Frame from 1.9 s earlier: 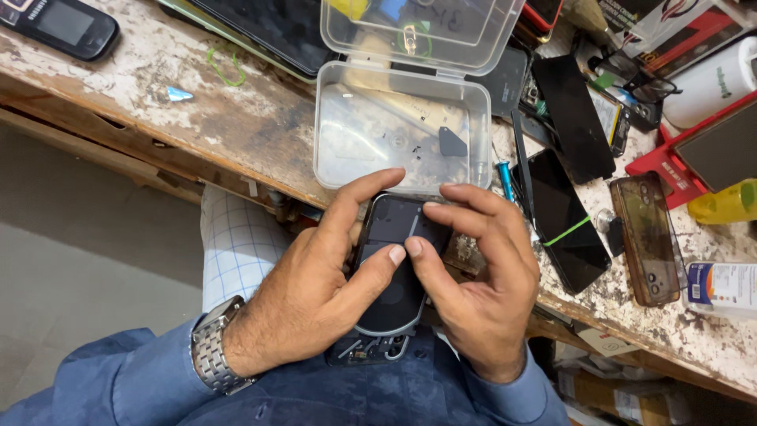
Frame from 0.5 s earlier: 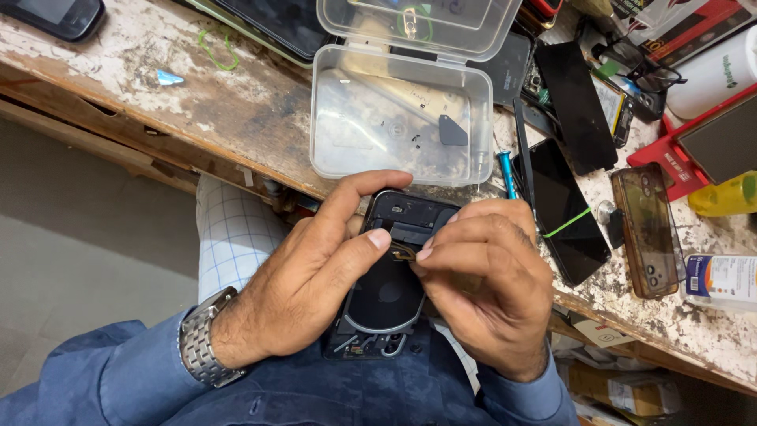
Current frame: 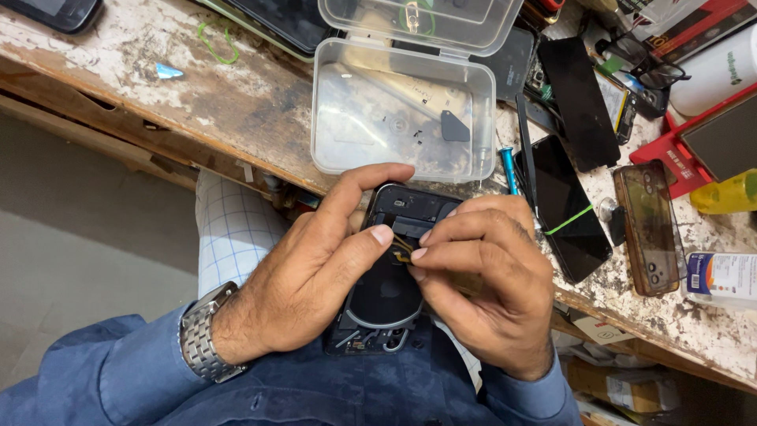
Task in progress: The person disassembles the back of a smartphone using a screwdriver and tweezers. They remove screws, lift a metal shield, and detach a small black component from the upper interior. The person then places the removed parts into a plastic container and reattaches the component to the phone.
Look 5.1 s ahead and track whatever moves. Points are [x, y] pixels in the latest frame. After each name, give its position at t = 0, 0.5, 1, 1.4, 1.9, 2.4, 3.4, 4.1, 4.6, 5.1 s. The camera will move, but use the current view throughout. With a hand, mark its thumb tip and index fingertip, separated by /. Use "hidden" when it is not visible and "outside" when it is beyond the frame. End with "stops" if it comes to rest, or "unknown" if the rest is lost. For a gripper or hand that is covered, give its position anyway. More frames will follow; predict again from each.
dark smartphone with exposed back: [389, 272] [389, 271] [392, 269] [392, 270] [395, 270] [400, 271] [416, 261] [432, 255] stops
thin black phone cover plate: [405, 245] [404, 213] [402, 211] [402, 211] [411, 216] [413, 214] [433, 199] [449, 191] stops
left hand: [378, 234]/[404, 167] [377, 241]/[405, 163] [384, 233]/[406, 159] [386, 229]/[405, 162] [379, 233]/[403, 167] [386, 231]/[406, 166] [400, 212]/[425, 142] [416, 208]/[438, 144] [419, 210]/[436, 144] [415, 203]/[438, 148]
right hand: [413, 265]/[426, 255] [424, 215]/[437, 198] [422, 211]/[431, 188] [426, 211]/[435, 189] [443, 236]/[472, 207] [447, 222]/[471, 206] [456, 235]/[489, 203] [455, 222]/[494, 184] [455, 221]/[495, 188] [473, 229]/[513, 203]

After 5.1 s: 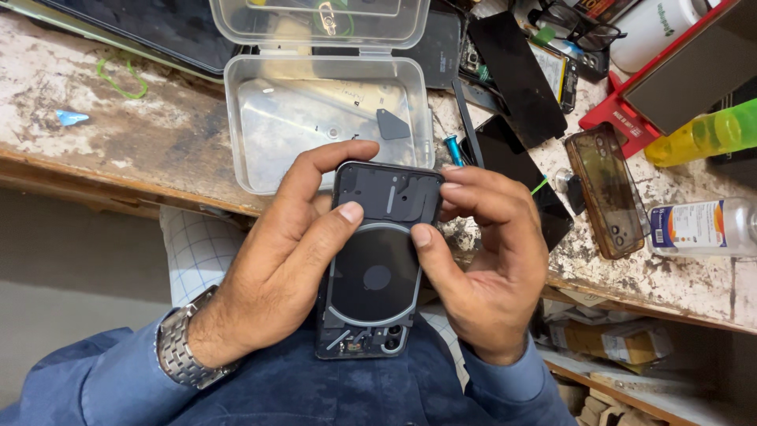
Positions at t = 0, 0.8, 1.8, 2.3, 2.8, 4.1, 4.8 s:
dark smartphone with exposed back: [376, 263] [371, 275] stops
thin black phone cover plate: [386, 195] [380, 215] [378, 272] [376, 293] [374, 295] [381, 278] [386, 253]
left hand: [346, 211]/[366, 148] [363, 242]/[379, 179] [359, 269]/[372, 258] [364, 288]/[378, 284] [361, 289]/[373, 286] [356, 272]/[371, 264] [359, 267]/[377, 179]
right hand: [419, 227]/[451, 195] [414, 241]/[421, 195] [428, 235]/[417, 205] [430, 236]/[428, 212] [430, 236]/[436, 197] [399, 301]/[432, 273] [413, 260]/[439, 262]

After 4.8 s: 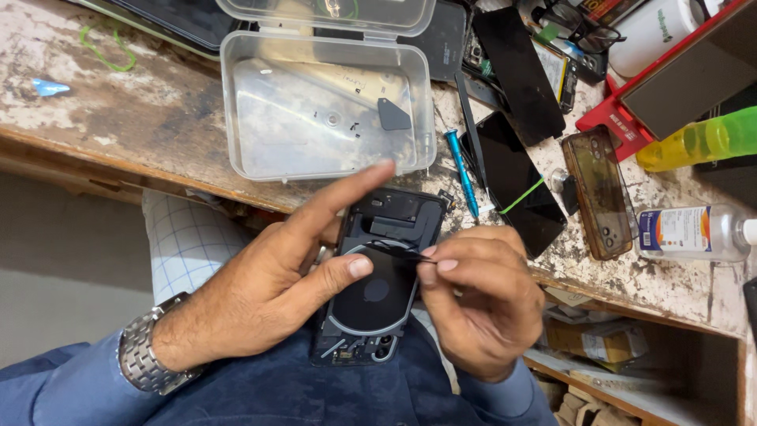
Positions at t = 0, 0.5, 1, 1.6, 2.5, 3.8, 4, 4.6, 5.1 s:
dark smartphone with exposed back: [376, 278] [377, 282] [373, 285] [364, 293] [359, 311] [363, 308] [362, 308] [363, 303] [362, 299]
thin black phone cover plate: [394, 251] [395, 239] [398, 248] [387, 257] [384, 266] [391, 273] stops
left hand: [367, 265]/[389, 175] [371, 252]/[386, 165] [366, 254]/[368, 235] [358, 258]/[364, 244] [364, 270]/[368, 251] [365, 276]/[369, 261] [363, 273]/[368, 262] [364, 269]/[368, 255] [361, 268]/[366, 251]
right hand: [419, 259]/[448, 263] [429, 242]/[448, 238] [441, 246]/[448, 234] [415, 264]/[403, 245] [402, 242]/[408, 222] [400, 238]/[421, 218] [396, 233]/[400, 182] [396, 228]/[378, 191] [392, 222]/[376, 191]

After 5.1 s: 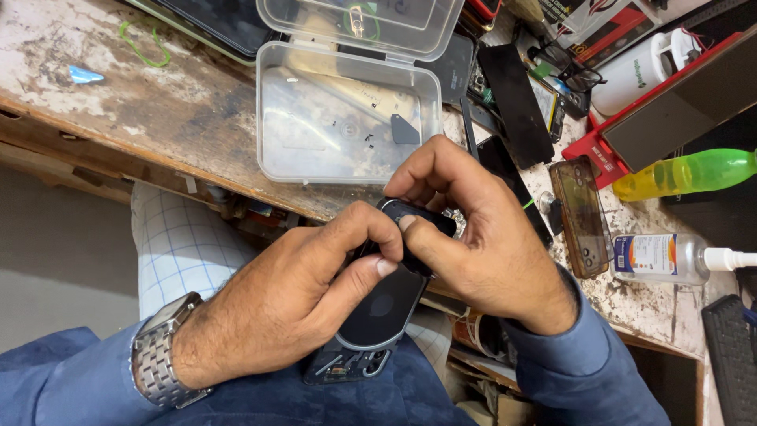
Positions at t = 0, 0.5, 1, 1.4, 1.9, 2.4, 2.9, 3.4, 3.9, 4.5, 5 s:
dark smartphone with exposed back: [381, 295] [381, 294] [381, 296] [362, 291] [310, 281] [305, 285] [314, 286] [315, 296] [315, 304] [340, 297] [360, 296]
thin black phone cover plate: [414, 267] [414, 268] [415, 273] [402, 255] [337, 230] [331, 238] [342, 237] [342, 228] [341, 225] [368, 239] [390, 241]
left hand: [383, 265]/[387, 250] [383, 268]/[387, 253] [383, 268]/[389, 253] [370, 252]/[375, 236] [306, 230]/[311, 215] [303, 238]/[305, 223] [311, 240]/[313, 222] [306, 229]/[307, 212] [308, 228]/[309, 208] [337, 240]/[341, 221] [358, 242]/[362, 226]
right hand: [412, 225]/[399, 194] [411, 225]/[397, 194] [404, 231]/[395, 200] [408, 210]/[392, 165] [333, 98]/[322, 78] [341, 110]/[342, 94] [339, 113]/[343, 99] [363, 101]/[369, 93] [401, 93]/[386, 85] [494, 139]/[491, 125] [498, 155]/[497, 136]

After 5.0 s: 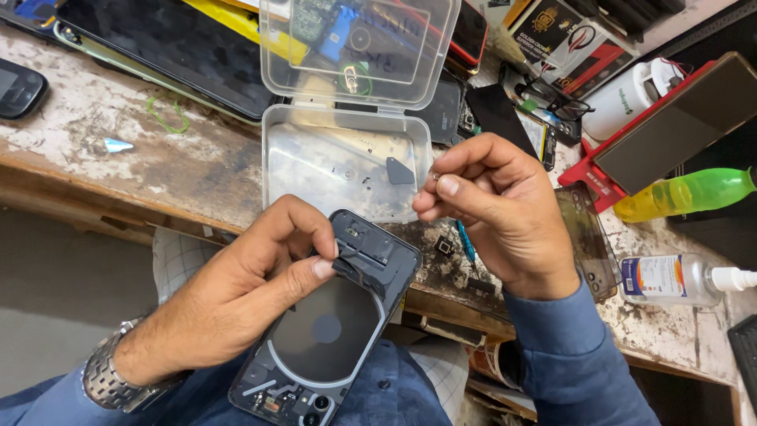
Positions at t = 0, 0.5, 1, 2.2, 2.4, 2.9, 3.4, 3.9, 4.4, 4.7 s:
dark smartphone with exposed back: [328, 324] [320, 284] [318, 301] [287, 344] [286, 348] [281, 346] [289, 346] stops
thin black phone cover plate: [354, 269] [346, 222] [361, 250] [359, 296] [360, 297] [357, 288] [364, 296] stops
tiny metal phone part: [434, 176] [433, 172] [459, 191] [402, 255] [400, 257] [400, 259] [389, 262] hidden hidden hidden
left hand: [323, 272]/[327, 256] [315, 229]/[314, 208] [332, 248]/[336, 228] [330, 281]/[342, 269] [334, 285]/[347, 273] [335, 272]/[344, 257] [350, 283]/[361, 270] [338, 284]/[352, 269] [343, 283]/[355, 269] [350, 287]/[363, 268]
right hand: [449, 181]/[445, 163] [447, 176]/[450, 159] [473, 190]/[481, 181] [411, 254]/[418, 241] [404, 261]/[411, 249] [406, 269]/[415, 257] [401, 269]/[401, 255] [387, 266]/[380, 254] [384, 263]/[377, 251] [383, 262]/[379, 252]

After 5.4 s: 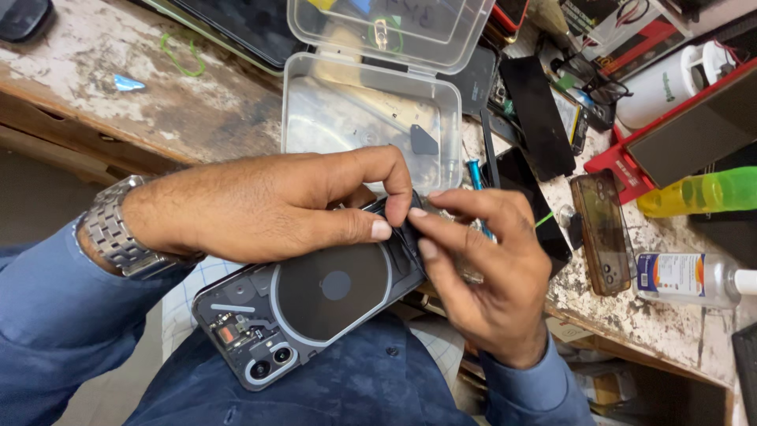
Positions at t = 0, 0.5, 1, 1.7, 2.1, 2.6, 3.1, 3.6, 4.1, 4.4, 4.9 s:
thin black phone cover plate: [405, 246] [405, 249] [407, 246] [407, 246] [405, 250] [405, 255] [406, 261] [404, 264] [397, 260] [402, 256] [408, 255]
left hand: [381, 235]/[390, 224] [378, 234]/[391, 222] [379, 228]/[390, 222] [388, 232]/[400, 221] [384, 235]/[388, 221] [390, 242]/[396, 225] [390, 246]/[393, 232] [383, 247]/[390, 236] [377, 245]/[378, 236] [384, 239]/[389, 227] [391, 243]/[391, 228]
right hand: [425, 239]/[420, 213] [417, 259]/[424, 211] [419, 261]/[411, 216] [424, 242]/[419, 210] [415, 233]/[432, 186] [409, 223]/[407, 184] [413, 230]/[407, 185] [407, 233]/[417, 197] [411, 238]/[410, 190] [412, 239]/[413, 186] [406, 226]/[412, 186]

